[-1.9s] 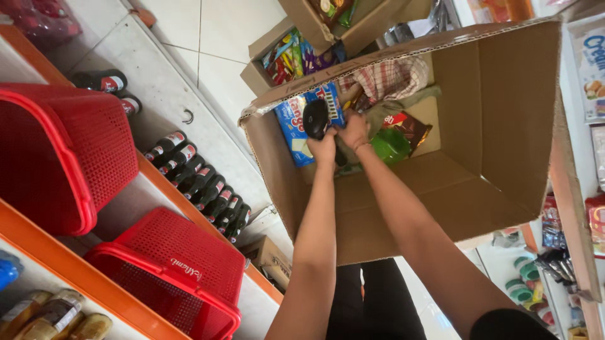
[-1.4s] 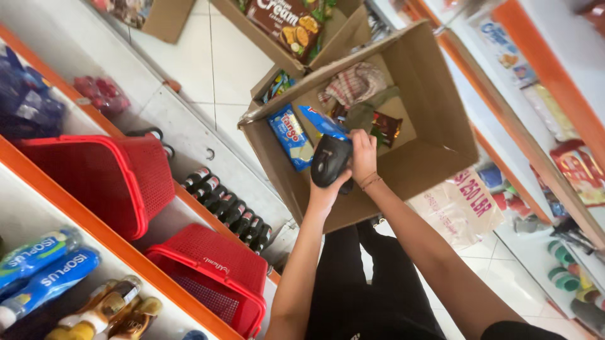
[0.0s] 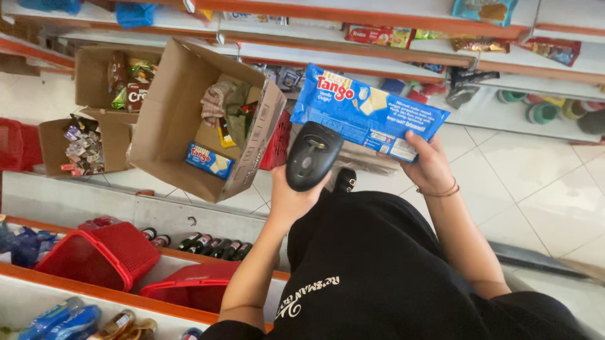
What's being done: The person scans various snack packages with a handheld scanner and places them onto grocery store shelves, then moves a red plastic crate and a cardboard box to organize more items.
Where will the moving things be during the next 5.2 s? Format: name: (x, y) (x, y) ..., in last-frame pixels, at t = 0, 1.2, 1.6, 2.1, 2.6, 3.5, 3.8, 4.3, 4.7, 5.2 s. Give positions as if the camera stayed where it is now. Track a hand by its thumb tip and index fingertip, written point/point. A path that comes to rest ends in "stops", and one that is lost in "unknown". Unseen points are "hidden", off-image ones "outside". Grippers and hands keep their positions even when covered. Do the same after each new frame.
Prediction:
black handheld barcode scanner: (312, 156) (308, 128) (272, 140) (263, 156) (247, 82) (229, 55) (229, 56) (235, 55) (219, 66) (234, 151)
blue Tango vanilla wafer pack: (369, 113) (357, 131) (336, 110) (341, 70) outside outside outside outside outside outside
left hand: (328, 173)/(321, 161) (326, 140)/(320, 116) (297, 136)/(286, 113) (291, 166)/(285, 138) (274, 100)/(263, 75) (251, 74)/(243, 57) (251, 73)/(244, 56) (256, 73)/(250, 53) (241, 80)/(234, 63) (256, 160)/(253, 158)
right hand: (409, 133)/(404, 116) (373, 171)/(371, 155) (399, 124)/(406, 92) (386, 54)/(413, 13) (278, 40)/(282, 12) (280, 39)/(280, 29) (283, 33)/(282, 34) (286, 30)/(279, 40) (290, 48)/(289, 56) (305, 122)/(305, 125)

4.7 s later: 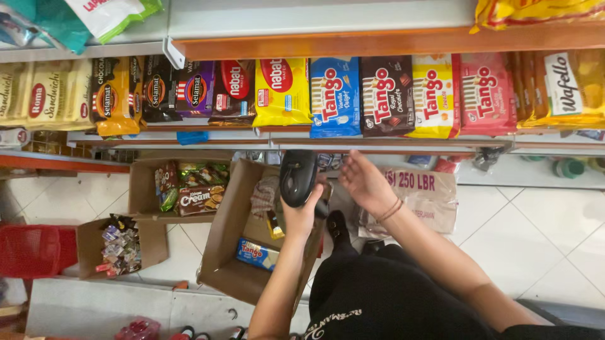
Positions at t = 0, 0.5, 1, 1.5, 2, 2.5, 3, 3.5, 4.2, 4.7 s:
black handheld barcode scanner: (299, 178) (312, 249) (294, 330) (235, 287) (238, 226) (248, 218) (270, 211) (257, 214) (246, 272) (202, 302)
brown Nabati wafer pack: (290, 195) (290, 195) (290, 195) (290, 195) (290, 195) (290, 195) (308, 204) (279, 200) (244, 238) (256, 269)
left hand: (320, 188)/(311, 173) (335, 255)/(330, 253) (317, 325)/(313, 326) (251, 286)/(250, 290) (247, 224)/(248, 226) (256, 220)/(254, 220) (276, 218)/(273, 215) (265, 220)/(260, 216) (262, 286)/(252, 265) (221, 320)/(214, 284)
right hand: (355, 153)/(353, 159) (368, 209)/(367, 212) (369, 262)/(365, 262) (303, 243)/(299, 240) (268, 215)/(268, 196) (271, 228)/(269, 228) (312, 199)/(317, 198) (283, 197)/(291, 191) (259, 255)/(247, 253) (292, 245)/(290, 220)

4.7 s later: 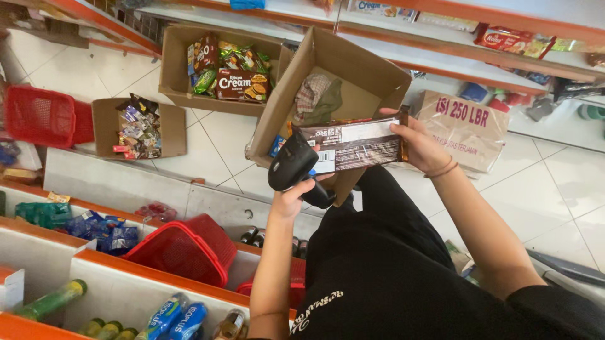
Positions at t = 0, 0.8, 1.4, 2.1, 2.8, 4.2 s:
black handheld barcode scanner: (294, 164) (352, 146) (364, 119) (362, 92) (352, 99) outside
brown Nabati wafer pack: (352, 144) (403, 109) (415, 88) (398, 87) (349, 19) outside
left hand: (313, 184)/(308, 149) (367, 159)/(358, 153) (387, 134)/(378, 117) (383, 99)/(368, 71) (381, 110)/(362, 73) outside
right hand: (392, 128)/(389, 105) (441, 126)/(446, 102) (449, 120)/(469, 92) (491, 85)/(481, 61) (397, 58)/(385, 24) outside

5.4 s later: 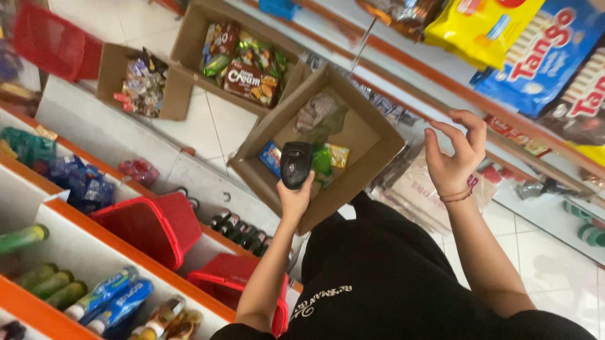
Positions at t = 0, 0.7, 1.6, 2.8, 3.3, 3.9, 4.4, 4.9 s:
black handheld barcode scanner: (296, 164) (303, 162) (320, 155) (298, 183) (341, 228) (477, 297) (516, 333) (504, 298)
yellow Wafello wafer pack: (336, 156) (336, 156) (343, 166) (329, 208) (383, 233) (530, 299) (562, 301) (558, 318)
left hand: (312, 173)/(307, 170) (310, 171)/(308, 170) (324, 164)/(321, 156) (300, 191)/(320, 178) (347, 253)/(368, 222) (476, 320)/(477, 306) outside (508, 327)/(518, 306)
right hand: (429, 129)/(437, 124) (331, 167)/(335, 154) (343, 167)/(347, 164) (345, 244)/(341, 235) (418, 275)/(415, 246) outside/(558, 317) outside/(588, 326) outside

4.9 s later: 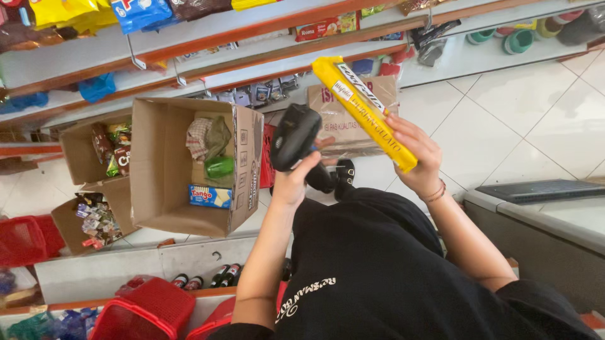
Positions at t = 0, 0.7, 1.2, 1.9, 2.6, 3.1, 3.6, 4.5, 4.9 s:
black handheld barcode scanner: (296, 138) (287, 125) (291, 132) (415, 88) (391, 54) outside (367, 2) (288, 171) (223, 243)
yellow Wafello wafer pack: (365, 113) (350, 136) (352, 89) outside outside outside outside hidden hidden
left hand: (319, 155)/(318, 134) (302, 138)/(304, 111) (317, 139)/(301, 108) (444, 102)/(424, 64) (420, 63)/(407, 44) (398, 4)/outside (398, 6)/outside (306, 171)/(299, 169) (240, 242)/(236, 241)
right hand: (386, 144)/(397, 128) (383, 173)/(373, 169) (396, 114)/(408, 91) (437, 41)/outside outside outside outside (328, 120)/(327, 125) (252, 199)/(250, 202)

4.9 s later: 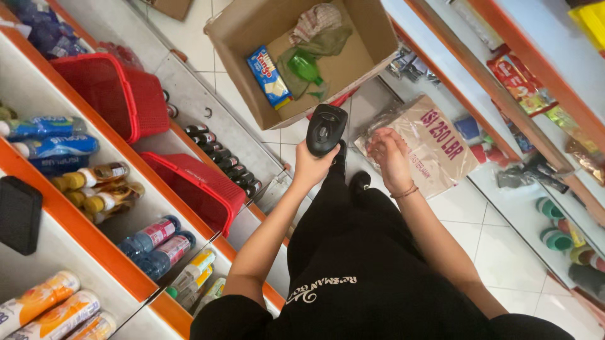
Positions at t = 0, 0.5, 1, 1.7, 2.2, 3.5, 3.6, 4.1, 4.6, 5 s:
black handheld barcode scanner: (326, 130) (277, 90) (293, 87) (299, 82) (300, 78) (359, 7) (394, 33) (502, 208) (576, 215) (591, 214)
blue Tango vanilla wafer pack: (268, 76) (268, 76) (268, 76) (303, 83) (310, 73) outside (448, 14) (604, 163) outside outside
left hand: (338, 147)/(333, 141) (291, 98)/(289, 94) (303, 90)/(294, 86) (307, 83)/(296, 83) (309, 81)/(304, 81) (364, 44)/(377, 16) (390, 66)/(398, 46) (489, 226)/(495, 216) (564, 250)/(591, 226) (583, 251)/outside
right hand: (384, 136)/(378, 134) (344, 99)/(341, 98) (305, 71)/(304, 73) (315, 97)/(318, 93) (312, 93)/(317, 89) (473, 39)/(457, 16) (500, 70)/(503, 45) (596, 233)/outside (565, 294)/outside (565, 312)/outside

